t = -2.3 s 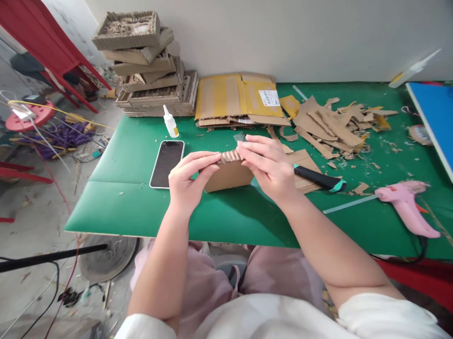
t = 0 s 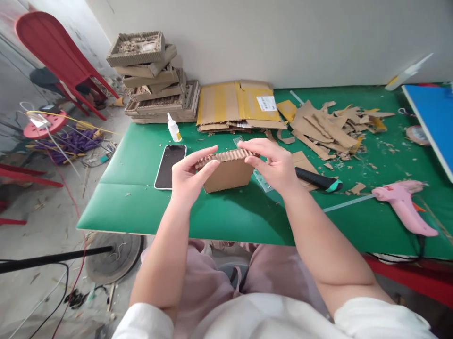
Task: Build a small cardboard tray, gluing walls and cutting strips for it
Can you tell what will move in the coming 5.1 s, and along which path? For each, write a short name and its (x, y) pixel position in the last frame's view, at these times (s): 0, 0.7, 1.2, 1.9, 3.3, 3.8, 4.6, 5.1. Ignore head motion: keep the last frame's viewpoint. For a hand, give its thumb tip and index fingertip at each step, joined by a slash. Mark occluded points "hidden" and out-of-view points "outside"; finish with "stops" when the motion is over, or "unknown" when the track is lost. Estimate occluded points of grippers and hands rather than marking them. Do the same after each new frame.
left hand: (219, 161)/(217, 150) (223, 161)/(223, 155) (223, 160)/(224, 155) (223, 160)/(225, 156) (223, 166)/(227, 158) (212, 172)/(211, 149) (202, 171)/(205, 157) (227, 164)/(234, 157)
right hand: (244, 161)/(238, 146) (244, 158)/(240, 140) (243, 157)/(239, 145) (244, 161)/(241, 148) (240, 161)/(233, 158) stops

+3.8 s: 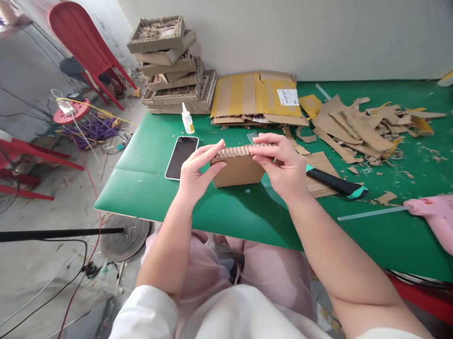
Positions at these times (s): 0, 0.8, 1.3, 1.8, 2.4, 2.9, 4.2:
small cardboard tray with corrugated edge: (238, 169) (236, 169) (244, 170) (248, 168) (249, 167) (253, 165) (260, 169)
left hand: (223, 165)/(224, 141) (213, 163)/(217, 149) (240, 157)/(248, 151) (238, 157)/(247, 149) (237, 157)/(245, 149) (241, 166)/(247, 147) (258, 177)/(269, 158)
right hand: (253, 156)/(248, 152) (254, 156)/(248, 152) (253, 156)/(248, 149) (258, 157)/(258, 140) (262, 154)/(267, 122) (259, 168)/(254, 140) (267, 178)/(264, 172)

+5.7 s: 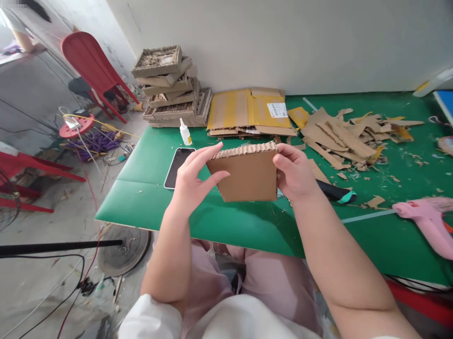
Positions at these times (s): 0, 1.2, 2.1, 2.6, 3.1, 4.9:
small cardboard tray with corrugated edge: (246, 174) (243, 193) (245, 197) (248, 199) (255, 207) (255, 207)
pink hot glue gun: (429, 217) (429, 217) (428, 210) (389, 222) (332, 239) (327, 240)
left hand: (228, 173)/(225, 145) (235, 170)/(228, 147) (233, 174)/(224, 154) (240, 177)/(232, 158) (250, 188)/(246, 167) (252, 192)/(256, 179)
right hand: (269, 157)/(267, 157) (251, 161)/(246, 156) (402, 208)/(417, 202) unknown

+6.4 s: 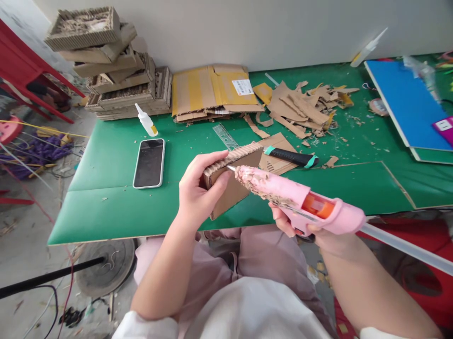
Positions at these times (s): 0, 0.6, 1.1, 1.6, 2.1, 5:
pink hot glue gun: hidden (304, 199) (308, 197) (313, 193) (315, 187) (301, 203)

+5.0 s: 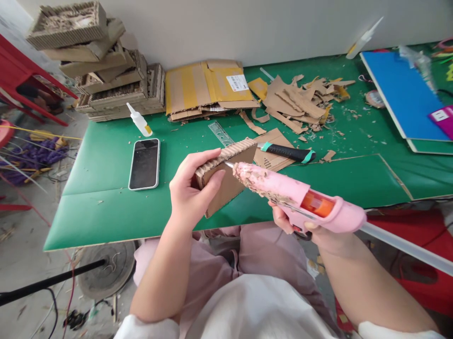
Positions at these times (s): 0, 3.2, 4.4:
pink hot glue gun: (299, 200) hidden (352, 157)

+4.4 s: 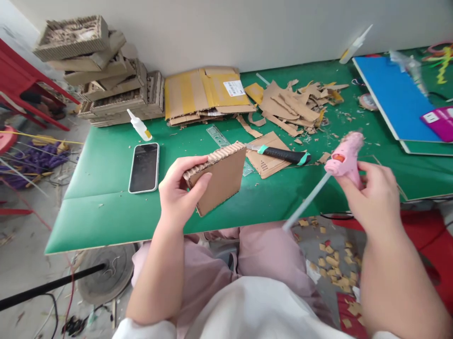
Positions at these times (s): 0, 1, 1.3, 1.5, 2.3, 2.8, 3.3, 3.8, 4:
small cardboard tray with corrugated edge: (219, 179) (207, 188) (205, 188) (206, 188) (206, 189) (207, 186) stops
pink hot glue gun: (345, 159) (347, 172) stops
left hand: (208, 173)/(207, 160) (198, 185)/(199, 173) (198, 185)/(197, 168) (198, 185)/(200, 172) (198, 185)/(203, 176) (199, 181)/(203, 164) (206, 181)/(212, 168) (207, 183)/(212, 168) (204, 187)/(200, 163)
right hand: (334, 177)/(345, 166) (220, 175)/(207, 165) (217, 172)/(203, 170) (217, 172)/(204, 172) (217, 173)/(207, 174) (219, 174)/(207, 167) (223, 174)/(211, 164) (224, 174)/(214, 167) (225, 175)/(214, 168)

